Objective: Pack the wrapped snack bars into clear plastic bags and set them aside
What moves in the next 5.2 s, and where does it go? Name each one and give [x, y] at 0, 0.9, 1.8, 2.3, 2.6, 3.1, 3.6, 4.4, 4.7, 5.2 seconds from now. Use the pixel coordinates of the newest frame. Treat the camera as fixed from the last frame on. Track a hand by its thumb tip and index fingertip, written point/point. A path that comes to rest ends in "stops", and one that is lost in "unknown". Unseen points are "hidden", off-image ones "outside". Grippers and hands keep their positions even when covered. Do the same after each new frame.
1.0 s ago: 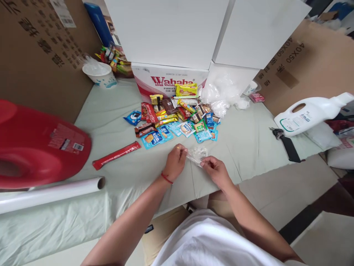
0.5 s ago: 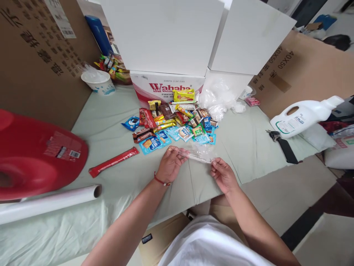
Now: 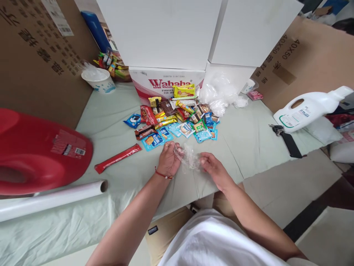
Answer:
clear plastic bag: [190, 157] [193, 158] [196, 154] [200, 154] [200, 159] [196, 155] [199, 175] [188, 183] [195, 185] [196, 180]
left hand: [176, 141]/[172, 146] [190, 149]/[187, 152] [179, 144]/[176, 145] [191, 156]/[184, 140] [192, 152]/[191, 151] [168, 140]/[170, 147] [173, 159]/[175, 168] unknown
right hand: [202, 159]/[200, 156] [199, 158]/[203, 158] [210, 156]/[211, 158] [213, 155]/[213, 156] [211, 157]/[210, 158] [223, 154]/[223, 157] [217, 159]/[217, 150] [206, 149]/[209, 152] [197, 147]/[197, 148] [217, 164]/[220, 167]

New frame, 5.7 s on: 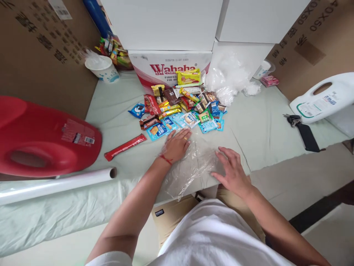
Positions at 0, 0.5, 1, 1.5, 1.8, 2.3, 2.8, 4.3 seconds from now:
clear plastic bag: [194, 166] [194, 167] [192, 158] [193, 157] [193, 167] [195, 173] [194, 159] [199, 157]
left hand: [189, 142]/[192, 133] [189, 141]/[192, 134] [190, 141]/[193, 134] [190, 141]/[193, 134] [189, 140]/[192, 134] [194, 144]/[197, 136] [186, 143]/[188, 136] [197, 156]/[192, 136]
right hand: [215, 170]/[216, 153] [223, 172]/[216, 174] [198, 187]/[196, 166] [188, 180]/[187, 182] [194, 207]/[192, 210] [200, 145]/[199, 133] [210, 145]/[209, 136] [206, 130]/[203, 121]

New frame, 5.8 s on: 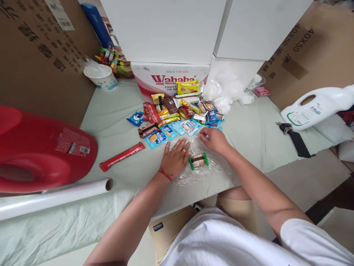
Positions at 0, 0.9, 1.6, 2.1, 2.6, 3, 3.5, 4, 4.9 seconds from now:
clear plastic bag: [202, 167] [202, 167] [202, 167] [202, 167] [202, 167] [199, 164] [200, 165] [200, 175] [206, 183]
white and blue biscuit packet: [190, 126] [191, 122] [197, 142] [197, 163] stops
left hand: [190, 153]/[192, 143] [190, 152]/[192, 144] [189, 151]/[192, 144] [189, 150]/[191, 144] [183, 145]/[188, 139] [178, 148]/[181, 145] [174, 145]/[170, 134] [185, 143]/[181, 141] [191, 177]/[192, 177]
right hand: [200, 137]/[198, 134] [191, 119]/[189, 113] [199, 147]/[193, 137] [199, 171]/[192, 159] [216, 173]/[214, 152] [219, 184]/[214, 183] [194, 214]/[186, 182] [188, 229]/[181, 217] [205, 180]/[193, 174]

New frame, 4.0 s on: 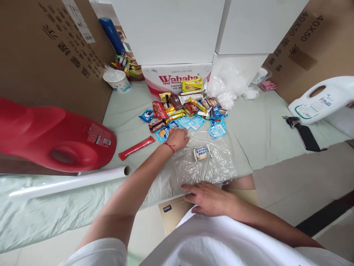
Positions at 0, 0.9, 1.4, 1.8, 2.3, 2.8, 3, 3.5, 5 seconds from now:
clear plastic bag: [202, 163] [208, 169] [211, 167] [214, 162] [215, 167] [204, 157] [200, 156] [198, 155] [212, 149]
white and blue biscuit packet: [202, 153] [200, 154] [203, 155] [201, 153] [204, 151] [202, 153] [201, 153] [200, 153] [209, 149]
left hand: [189, 137]/[186, 136] [195, 167]/[196, 167] [195, 166]/[198, 167] [199, 164]/[204, 164] [195, 163]/[206, 160] [188, 163]/[203, 158] [194, 164]/[199, 154] [178, 157]/[177, 165] [204, 159]/[211, 149]
right hand: [192, 211]/[186, 201] [207, 169]/[196, 163] [229, 155]/[224, 154] [218, 189]/[211, 182] [221, 175]/[215, 174] [205, 144]/[204, 146] [203, 143]/[203, 145] [202, 144]/[203, 145] [215, 144]/[220, 146]

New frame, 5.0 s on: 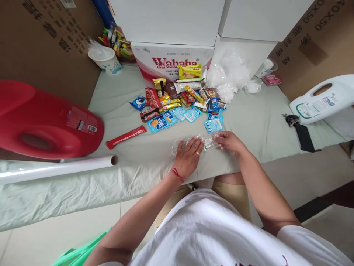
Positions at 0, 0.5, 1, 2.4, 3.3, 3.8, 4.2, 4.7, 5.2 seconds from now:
clear plastic bag: [204, 144] [189, 147] [186, 148] [190, 139] [226, 143] [255, 103] [270, 83] stops
green-edged snack packet: hidden hidden hidden hidden [224, 141] [254, 103] [270, 83] stops
white and blue biscuit packet: [204, 143] [189, 147] [188, 148] [190, 138] [231, 141] hidden hidden hidden hidden
clear plastic bag: hidden hidden hidden hidden hidden hidden hidden [226, 82] [222, 126]
left hand: [197, 153]/[205, 143] [181, 151]/[187, 141] [177, 151]/[176, 154] [198, 153]/[200, 144] [231, 137]/[229, 134] unknown
right hand: [209, 138]/[215, 140] [192, 140]/[190, 141] [186, 156]/[184, 144] [197, 143]/[189, 137] [234, 143]/[229, 133] unknown

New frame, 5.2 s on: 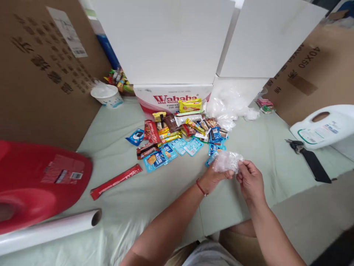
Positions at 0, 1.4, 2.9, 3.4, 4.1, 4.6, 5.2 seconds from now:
clear plastic bag: [227, 162] [232, 172] [197, 186] [215, 168] [211, 167] [196, 214] [201, 215]
left hand: [234, 172]/[231, 158] [224, 159]/[219, 164] [177, 193]/[176, 180] [189, 179]/[187, 172] [194, 155]/[193, 153] [158, 262]/[177, 263] [190, 184]/[195, 187]
right hand: [238, 160]/[240, 163] [252, 176]/[251, 180] [225, 171]/[227, 177] [225, 169]/[228, 177] [227, 171]/[228, 177] [211, 168]/[211, 170] [191, 173]/[192, 174]

